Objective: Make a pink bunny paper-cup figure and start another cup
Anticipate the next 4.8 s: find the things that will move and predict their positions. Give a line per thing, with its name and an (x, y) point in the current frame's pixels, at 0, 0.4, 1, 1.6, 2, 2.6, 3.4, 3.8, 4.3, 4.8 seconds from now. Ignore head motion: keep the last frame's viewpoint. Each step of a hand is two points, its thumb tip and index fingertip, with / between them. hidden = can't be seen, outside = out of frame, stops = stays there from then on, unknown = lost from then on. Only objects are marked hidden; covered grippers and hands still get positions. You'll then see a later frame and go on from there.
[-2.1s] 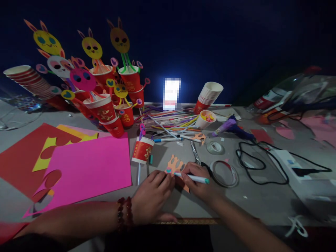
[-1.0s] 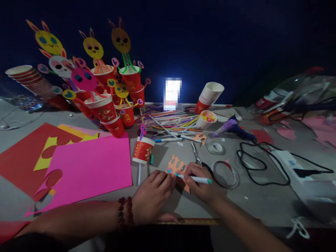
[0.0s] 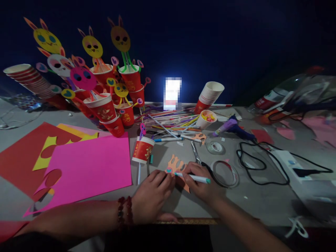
white marker with teal ends: (194, 178) (193, 178) (198, 177) (217, 168) (228, 163) (228, 172) (238, 188) (228, 200) (221, 195) (229, 193)
teal marker cap: (152, 160) (152, 160) (152, 160) (152, 160) (152, 160) hidden hidden (172, 162) (184, 170) (194, 178)
left hand: (179, 227)/(176, 178) (180, 226)/(176, 179) (179, 227)/(177, 179) (179, 224)/(176, 178) (177, 219)/(176, 178) (157, 167)/(161, 159) (176, 165)/(177, 165) (170, 157)/(174, 164) (184, 167)/(181, 170) (193, 172)/(190, 176)
right hand: (184, 172)/(185, 180) (184, 173)/(185, 180) (188, 172)/(189, 179) (205, 158)/(204, 160) (214, 156)/(212, 151) (212, 161)/(206, 155) (215, 169)/(209, 170) (205, 179)/(201, 179) (200, 177)/(197, 179) (208, 172)/(203, 179)

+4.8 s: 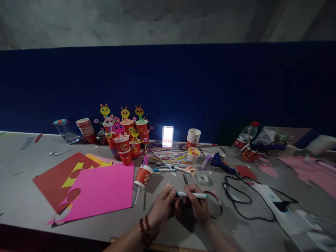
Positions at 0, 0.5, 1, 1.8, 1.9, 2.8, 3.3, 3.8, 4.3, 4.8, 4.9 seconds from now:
white marker with teal ends: (192, 195) (186, 182) (182, 177) (180, 175) stops
teal marker cap: (177, 194) (183, 169) (175, 168) stops
orange paper crown cutout: (172, 198) (172, 198) (172, 198) (167, 192) (167, 191) (168, 186) stops
large thin roll of tape: (212, 204) (212, 204) (212, 204) (212, 204) (212, 204) (212, 204) (212, 204) (185, 189) (166, 177) (162, 176) (163, 176)
left hand: (177, 188)/(178, 196) (147, 176)/(140, 161) (142, 174)/(142, 163) (142, 182)/(140, 169) (146, 190)/(149, 180) (167, 200)/(169, 200) (166, 200)/(168, 197) (170, 190)/(175, 180) (164, 187)/(164, 187) stops
right hand: (187, 189)/(186, 197) (181, 185)/(181, 176) (183, 183)/(181, 177) (173, 201)/(170, 198) (173, 201)/(170, 198) (175, 203)/(171, 200) (211, 215)/(209, 210) (196, 208)/(190, 203) (181, 187)/(179, 181) (170, 186)/(170, 188) (170, 186)/(171, 186)

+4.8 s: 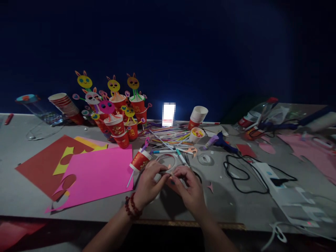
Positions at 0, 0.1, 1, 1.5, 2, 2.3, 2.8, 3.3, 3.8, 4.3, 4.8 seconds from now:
large thin roll of tape: (166, 164) (167, 165) (172, 170) (216, 186) (217, 190) stops
small pink paper circle: hidden hidden hidden hidden hidden hidden hidden (178, 183) (174, 178) stops
left hand: (168, 173)/(169, 172) (167, 174)/(170, 172) (172, 183)/(176, 182) (173, 187)/(173, 179) (172, 184)/(174, 182) (176, 185)/(176, 183) (177, 186)/(174, 183) (176, 186)/(177, 184) (172, 177)/(172, 180) stops
right hand: (175, 175)/(175, 177) (175, 174)/(176, 174) (194, 183)/(198, 165) (216, 190)/(221, 174) (192, 189)/(194, 171) (183, 187)/(187, 168) (183, 185)/(189, 166) (182, 186)/(189, 167) (182, 185)/(181, 180) (178, 179)/(177, 180) (177, 178)/(177, 179)

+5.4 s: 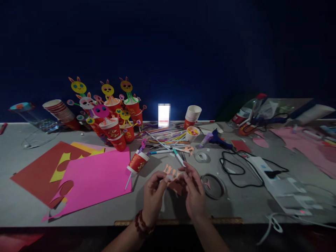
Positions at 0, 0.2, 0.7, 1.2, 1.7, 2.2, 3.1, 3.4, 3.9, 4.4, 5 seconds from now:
large thin roll of tape: (213, 186) (213, 186) (213, 186) (213, 186) (213, 186) (215, 187) (179, 184) (172, 176) (168, 171) stops
left hand: (168, 178)/(169, 180) (169, 179)/(171, 181) (168, 181)/(170, 182) (162, 181)/(164, 176) (162, 180)/(163, 180) (162, 176)/(165, 176) (174, 187)/(177, 191) (174, 188)/(177, 186) (170, 184)/(175, 181) stops
right hand: (183, 175)/(183, 168) (175, 179)/(176, 177) (175, 179)/(176, 183) (176, 181)/(178, 185) (182, 189)/(179, 191) (209, 195)/(208, 189) (190, 182)/(188, 180) (185, 183)/(183, 178) (179, 182)/(178, 181) stops

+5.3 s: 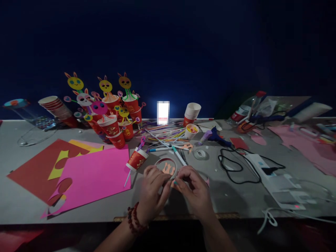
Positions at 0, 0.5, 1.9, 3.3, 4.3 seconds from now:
large thin roll of tape: (166, 168) (167, 170) (217, 177) stops
left hand: (168, 180)/(173, 180) (167, 180)/(172, 181) (161, 179)/(164, 174) (162, 185)/(163, 183) (166, 179)/(165, 184)
right hand: (178, 178)/(178, 181) (175, 180)/(175, 182) (209, 180)/(218, 166) (173, 184)/(179, 166) (172, 180)/(172, 184)

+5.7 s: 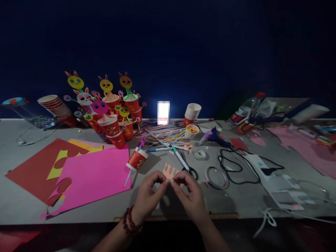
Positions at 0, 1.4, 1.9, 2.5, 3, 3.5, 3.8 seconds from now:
small pink paper circle: (170, 181) (169, 185) (170, 186) (166, 183) (168, 185) (170, 187) (171, 191)
left hand: (168, 180)/(166, 185) (167, 186)/(169, 189) (168, 187)/(169, 191) (164, 183)/(163, 187) (167, 186)/(166, 190) (168, 188)/(169, 190) (169, 191)/(169, 194)
right hand: (175, 182)/(175, 183) (174, 187)/(170, 186) (174, 187)/(172, 189) (196, 171)/(194, 172) (177, 183)/(176, 183) (176, 187)/(173, 188) (177, 188)/(174, 188)

